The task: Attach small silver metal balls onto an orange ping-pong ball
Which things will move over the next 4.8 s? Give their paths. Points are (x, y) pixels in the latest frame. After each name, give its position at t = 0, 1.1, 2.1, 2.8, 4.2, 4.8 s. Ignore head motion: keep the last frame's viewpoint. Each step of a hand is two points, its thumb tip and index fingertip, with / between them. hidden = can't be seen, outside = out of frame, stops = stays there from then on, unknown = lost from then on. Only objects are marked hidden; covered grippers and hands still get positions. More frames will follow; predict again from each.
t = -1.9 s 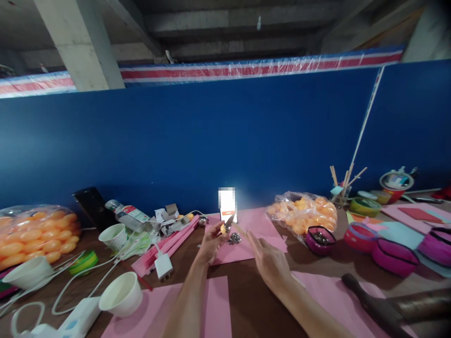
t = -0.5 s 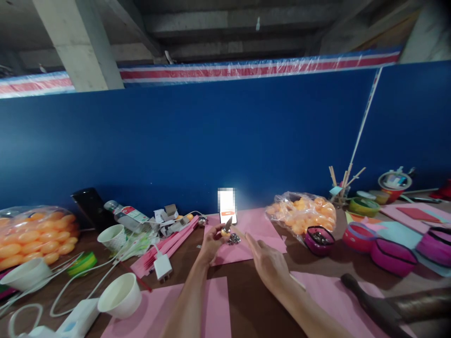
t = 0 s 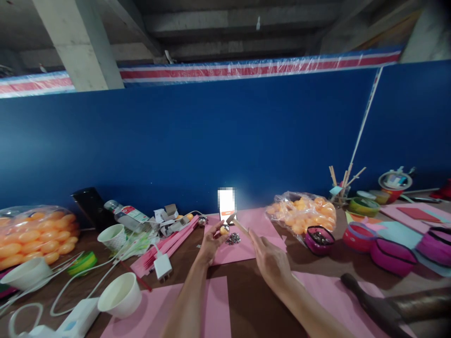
small hammer with light wooden handle: (253, 240) (253, 240) (253, 243) (252, 244) (232, 249) (314, 264)
left hand: (228, 235)/(224, 221) (228, 235)/(224, 223) (227, 234)/(226, 223) (224, 230)/(223, 222) (218, 225)/(219, 226) (216, 225)/(218, 225)
right hand: (260, 246)/(251, 230) (261, 247)/(250, 231) (259, 249)/(248, 232) (260, 248)/(249, 232) (241, 261)/(233, 243) (305, 263)/(303, 264)

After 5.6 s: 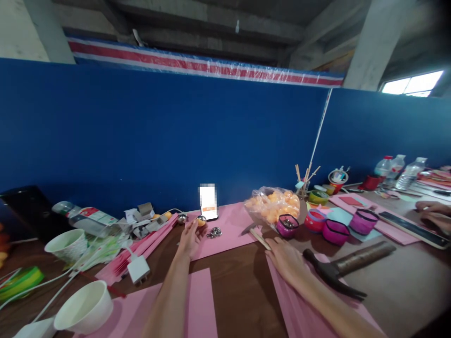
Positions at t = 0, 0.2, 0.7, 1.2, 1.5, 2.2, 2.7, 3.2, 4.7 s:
orange ping-pong ball with silver metal cap: (201, 222) (201, 221) (201, 222) (202, 222) (204, 222) (213, 225) (205, 210) (217, 207) (219, 233)
small hammer with light wooden handle: (271, 250) (275, 247) (276, 245) (284, 251) stops
left hand: (199, 220)/(201, 220) (199, 221)/(200, 221) (198, 221)/(200, 221) (199, 220)/(201, 219) (202, 221)/(202, 217) (216, 226)/(213, 218) (205, 213)/(201, 205) (217, 206)/(213, 198) (221, 237)/(216, 228)
right hand: (271, 250)/(269, 245) (275, 246)/(273, 244) (255, 237)/(251, 231) (224, 234)/(221, 234) (225, 232)/(222, 233) (232, 226)/(230, 227) (228, 228)/(226, 230) (230, 230)/(226, 230) (226, 233)/(222, 234)

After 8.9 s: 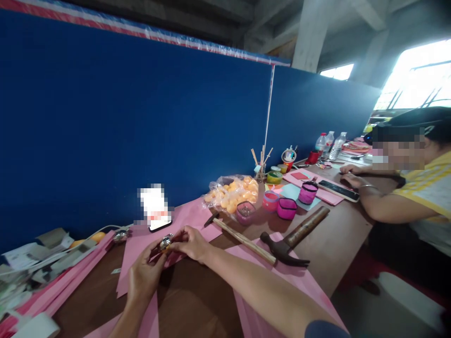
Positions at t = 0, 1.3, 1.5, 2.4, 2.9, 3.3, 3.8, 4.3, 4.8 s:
orange ping-pong ball with silver metal cap: (166, 244) (167, 244) (167, 243) (167, 243) (165, 243) (165, 243) (164, 246) (156, 246) (141, 248)
left hand: (169, 250)/(164, 239) (170, 250)/(166, 239) (170, 249)/(166, 239) (168, 246)/(165, 240) (168, 246)/(164, 240) (168, 246)/(164, 240) (167, 246)/(163, 241) (155, 245)/(153, 238) (137, 248)/(136, 242)
right hand: (169, 248)/(175, 239) (167, 249)/(175, 238) (168, 246)/(175, 238) (169, 245)/(171, 237) (170, 243)/(168, 238) (169, 245)/(169, 238) (163, 257)/(165, 241) (171, 248)/(167, 235) (194, 231)/(192, 221)

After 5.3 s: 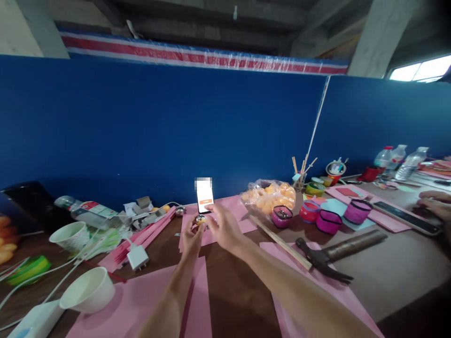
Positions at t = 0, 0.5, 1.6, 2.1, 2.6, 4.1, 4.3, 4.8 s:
small hammer with light wooden handle: (277, 240) (278, 239) (231, 238) stops
right hand: (210, 216)/(206, 208) (272, 236)/(268, 231) (234, 241)/(227, 231) stops

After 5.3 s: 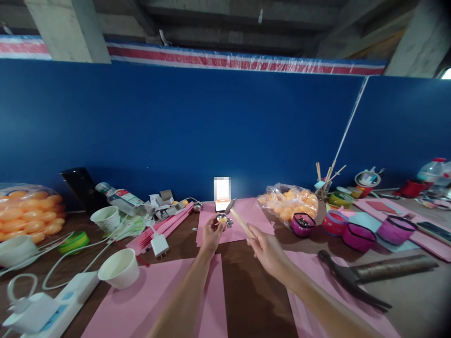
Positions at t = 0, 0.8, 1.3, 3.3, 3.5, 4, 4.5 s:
small hammer with light wooden handle: (252, 237) (253, 238) (253, 237) (281, 237) (282, 237) (285, 240) (285, 240)
right hand: (253, 237)/(246, 229) (252, 236)/(245, 234) (252, 239)/(246, 232) (280, 234)/(272, 223) (272, 230)/(267, 220) (236, 224)/(233, 223) (235, 224)/(234, 224)

